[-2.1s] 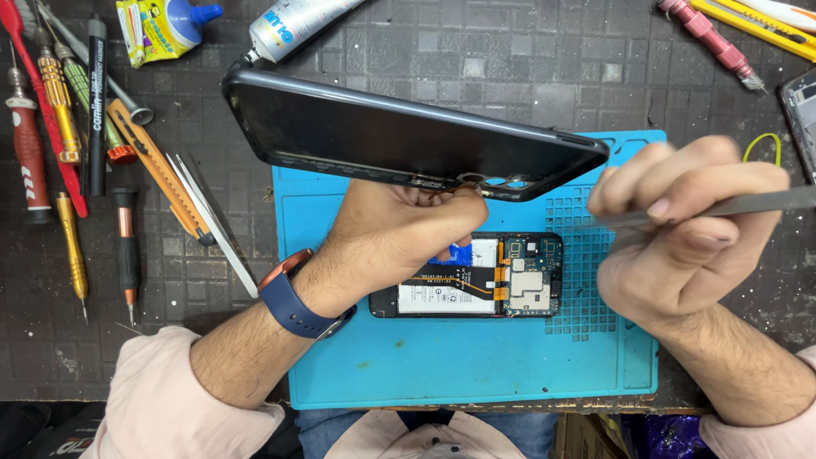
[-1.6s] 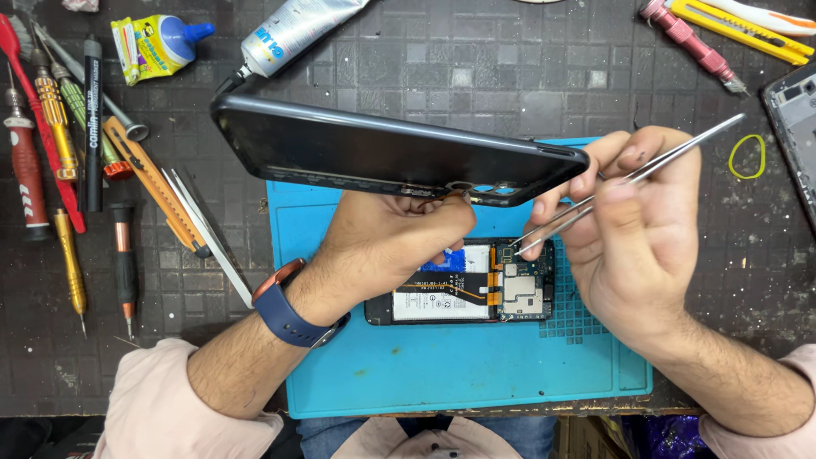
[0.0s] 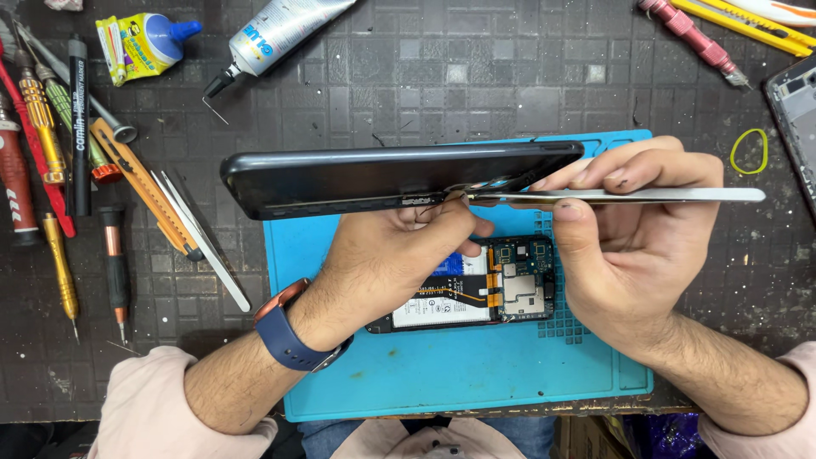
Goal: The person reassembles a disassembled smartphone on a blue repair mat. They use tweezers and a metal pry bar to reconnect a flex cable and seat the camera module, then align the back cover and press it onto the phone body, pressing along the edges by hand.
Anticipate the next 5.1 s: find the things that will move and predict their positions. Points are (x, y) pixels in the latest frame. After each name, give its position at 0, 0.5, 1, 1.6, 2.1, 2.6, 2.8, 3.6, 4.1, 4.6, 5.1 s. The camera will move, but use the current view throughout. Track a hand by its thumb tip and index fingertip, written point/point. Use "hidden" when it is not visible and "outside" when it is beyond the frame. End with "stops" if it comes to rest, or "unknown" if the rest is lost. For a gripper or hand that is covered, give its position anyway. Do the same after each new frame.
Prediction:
black phone back cover: (400, 180) (400, 182) (402, 180) (397, 185) (389, 172) (386, 155) (380, 152) (377, 140) (391, 137) (425, 153) (430, 164)
steel tweezers: (618, 196) (617, 196) (618, 195) (626, 198) (633, 195) (631, 196) (626, 195) (624, 207) (673, 195) (623, 202) (632, 205)
orange flex cable: hidden hidden hidden hidden (422, 195) (421, 192) (417, 193) (416, 189) (419, 206) (443, 223) (447, 226)
left hand: (470, 212)/(480, 215) (470, 212)/(477, 222) (471, 215)/(476, 223) (471, 215)/(476, 218) (469, 210)/(481, 209) (464, 200)/(480, 193) (459, 197)/(478, 188) (450, 193)/(476, 200) (462, 223)/(491, 215) (499, 264)/(511, 219) (500, 265)/(509, 223)
right hand: (565, 199)/(627, 177) (562, 198)/(622, 176) (561, 195)/(624, 173) (561, 199)/(621, 178) (569, 197)/(633, 178) (574, 197)/(635, 178) (568, 195)/(629, 178) (565, 209)/(620, 191) (672, 193)/(655, 181) (576, 193)/(586, 170) (583, 196)/(598, 174)

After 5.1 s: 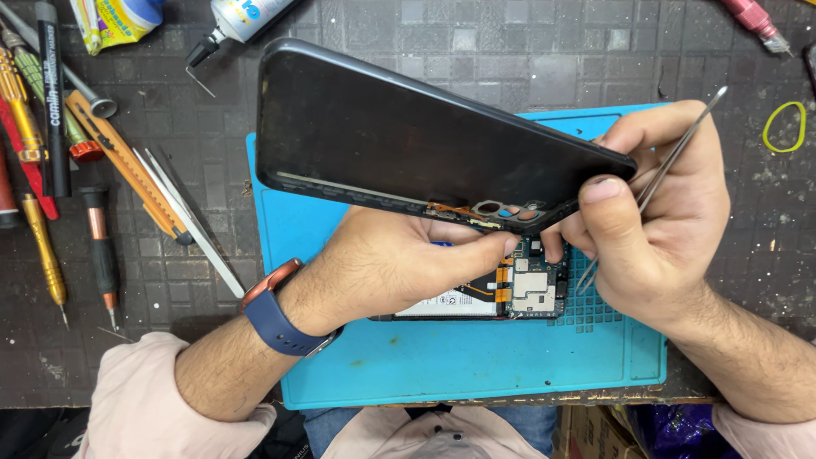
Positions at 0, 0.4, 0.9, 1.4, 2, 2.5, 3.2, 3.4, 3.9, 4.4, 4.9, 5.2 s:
black phone back cover: (433, 143) (433, 141) (435, 126) (438, 120) (446, 179) (447, 167) (438, 126) (439, 124) (490, 115) (504, 105) (507, 111) (510, 113)
steel tweezers: (651, 187) (650, 187) (640, 179) (636, 176) (685, 235) (684, 224) (639, 183) (636, 183) (686, 206) (692, 146) (699, 153) (708, 172)
orange flex cable: (451, 209) (451, 209) (458, 205) (463, 204) (456, 215) (458, 216) (466, 205) (467, 205) (492, 185) (532, 159) (531, 171) (524, 179)
small metal bracket: (485, 224) (484, 225) (488, 226) (493, 229) (494, 228) (495, 228) (501, 232) (499, 231) (528, 211) hidden hidden hidden
left hand: (507, 250)/(517, 206) (507, 249)/(516, 205) (510, 251)/(520, 195) (516, 253)/(525, 195) (518, 251)/(505, 217) (515, 258)/(520, 225) (519, 261)/(526, 208) (523, 262)/(530, 207) (513, 236)/(520, 186) (517, 204)/(523, 161) (508, 201)/(526, 180) (502, 202)/(520, 189)
right hand: (599, 177)/(615, 154) (600, 171)/(616, 151) (597, 166)/(609, 139) (596, 164)/(603, 137) (608, 204)/(647, 170) (609, 190)/(642, 163) (581, 166)/(589, 136) (578, 166)/(582, 137) (639, 155)/(656, 126) (644, 145)/(602, 60) (650, 158)/(614, 73) (664, 167)/(638, 80)

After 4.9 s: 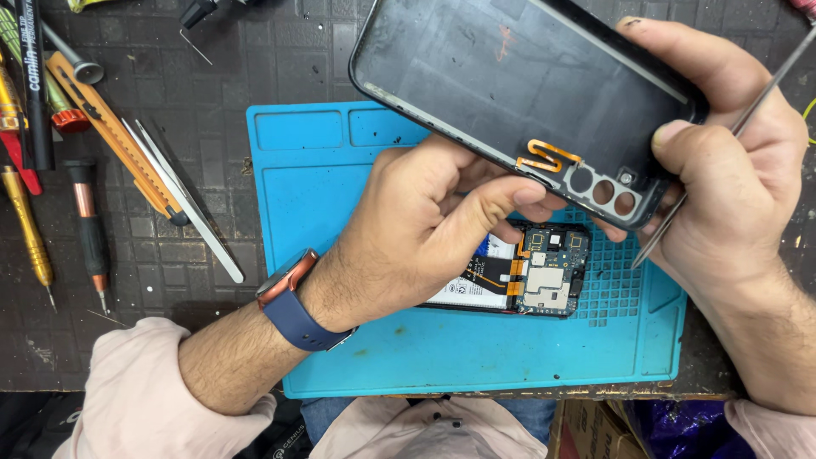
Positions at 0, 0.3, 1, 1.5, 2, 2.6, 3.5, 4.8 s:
black phone back cover: (525, 92) (529, 93) (557, 112) (517, 140) (514, 137) (514, 130) (521, 131) (518, 123)
steel tweezers: (727, 143) (735, 163) (798, 206) (710, 112) (695, 172) (688, 119) (689, 120) (672, 119)
orange flex cable: (547, 157) (539, 165) (552, 201) (524, 195) (510, 175) (514, 174) (517, 169) (514, 167)
small metal bracket: hidden hidden (583, 229) (570, 196) (546, 173) (549, 164) (547, 157) (549, 156)
left hand: (524, 188)/(543, 167) (517, 189)/(535, 175) (508, 216)/(491, 125) (487, 140)/(456, 94) (491, 131)/(451, 117) (488, 133)/(416, 144) (495, 142)/(424, 153) (493, 132)/(423, 137)
right hand: (673, 147)/(641, 53) (688, 157)/(668, 61) (724, 167)/(730, 90) (652, 109)/(636, 66) (693, 134)/(657, 92) (661, 124)/(716, 93) (654, 129)/(703, 113) (667, 114)/(687, 100)

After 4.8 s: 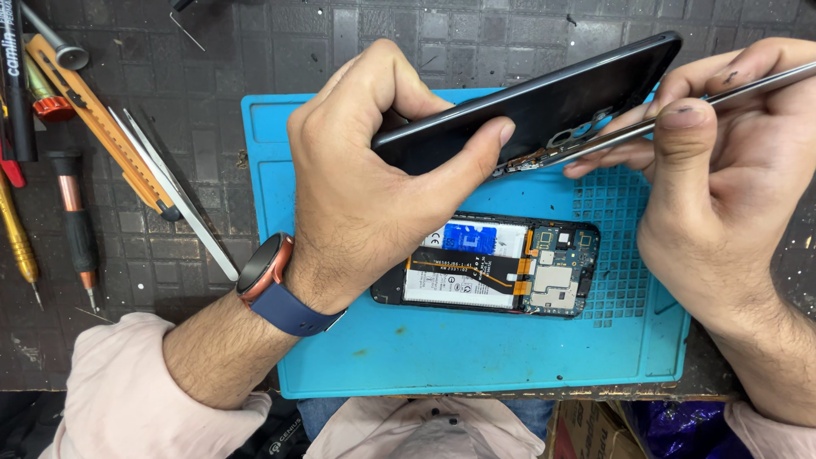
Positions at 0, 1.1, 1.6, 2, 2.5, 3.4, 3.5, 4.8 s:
black phone back cover: (525, 117) (525, 113) (522, 112) (528, 116) (550, 213) (509, 246) (509, 253) (488, 272)
steel tweezers: (682, 115) (685, 178) (575, 201) (583, 192) (631, 147) (707, 75) (707, 76) (676, 110)
small metal bracket: (556, 152) (565, 150) (578, 150) hidden hidden hidden hidden hidden
left hand: (499, 126)/(426, 131) (498, 124)/(424, 129) (495, 108)/(431, 114) (506, 116)/(435, 122) (486, 227)/(463, 205) (487, 348)/(537, 236) (489, 328)/(559, 211) (455, 349)/(496, 219)
right hand: (678, 110)/(698, 95) (707, 135)/(703, 145) (547, 176)/(546, 155) (558, 185)/(571, 167) (752, 112)/(756, 107) (707, 92)/(688, 110) (701, 92)/(686, 109) (668, 144)/(680, 131)

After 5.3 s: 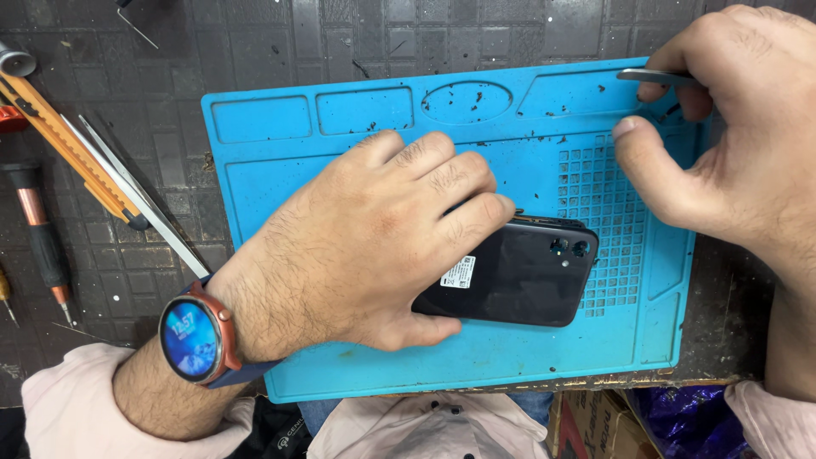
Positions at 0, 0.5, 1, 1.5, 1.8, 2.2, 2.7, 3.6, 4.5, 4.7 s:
black phone back cover: (485, 265) (468, 178) (482, 184) (477, 268) (476, 268) (469, 279) (521, 162) (565, 257) (532, 253) (529, 261)
smartphone body: (485, 263) (485, 263) (485, 263) (485, 263) (476, 265) (469, 277) (521, 162) (561, 251) (532, 225) (529, 232)
steel tweezers: (666, 79) (682, 78) (702, 76) (726, 74) (697, 89) (747, 31) (762, 65) stops
left hand: (444, 323)/(493, 206) (400, 303)/(402, 92) (409, 305)/(424, 98) (458, 329)/(499, 208) (462, 329)/(471, 213) (454, 340)/(446, 236) (482, 173)/(489, 127) (524, 267)/(525, 241) (493, 255)/(511, 229) (494, 259)/(509, 240)
right hand: (635, 127)/(668, 101) (579, 173)/(614, 118) (570, 236)/(586, 188) (643, 85)/(656, 84) (648, 95)/(661, 88) (727, 60)/(740, 64) (578, 179)/(541, 118) (625, 192)/(594, 200) (593, 261)/(615, 226) (569, 275)/(599, 232)

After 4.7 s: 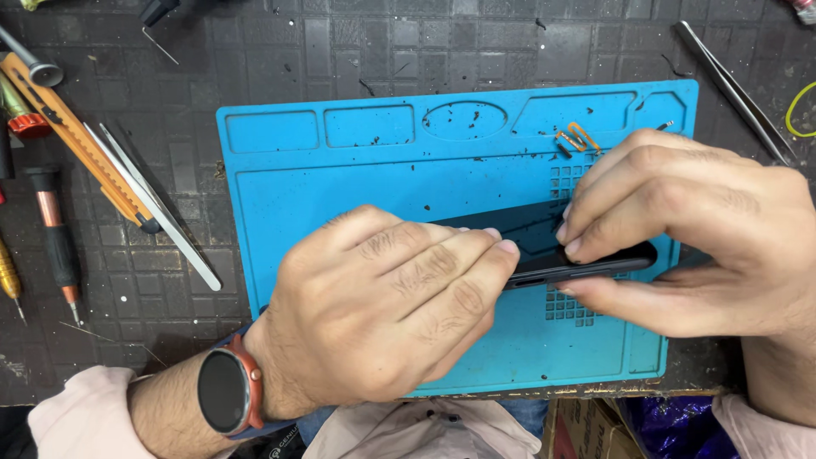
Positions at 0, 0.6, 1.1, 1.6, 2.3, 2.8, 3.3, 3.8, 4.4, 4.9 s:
black phone back cover: (523, 270) (503, 293) (523, 285) (535, 315) (399, 171) (393, 171) (368, 206) (358, 195) (357, 205) (369, 197)
smartphone body: (523, 242) (506, 258) (523, 256) (522, 280) (389, 174) (388, 175) (366, 216) (363, 203) (376, 209) (396, 204)
left hand: (489, 267)/(503, 249) (484, 304)/(477, 288) (479, 325)/(485, 269) (521, 364)/(498, 179) (470, 268)/(369, 108) (490, 293)/(348, 124) (460, 311)/(348, 116) (424, 312)/(393, 96) (432, 327)/(379, 101) (441, 319)/(388, 94)
right hand: (561, 285)/(589, 244) (557, 302)/(582, 257) (570, 303)/(587, 253) (547, 273)/(636, 149) (505, 318)/(491, 245) (501, 294)/(495, 251) (498, 299)/(483, 262) (466, 287)/(465, 252) (487, 269)/(479, 241) (517, 270)/(499, 248)

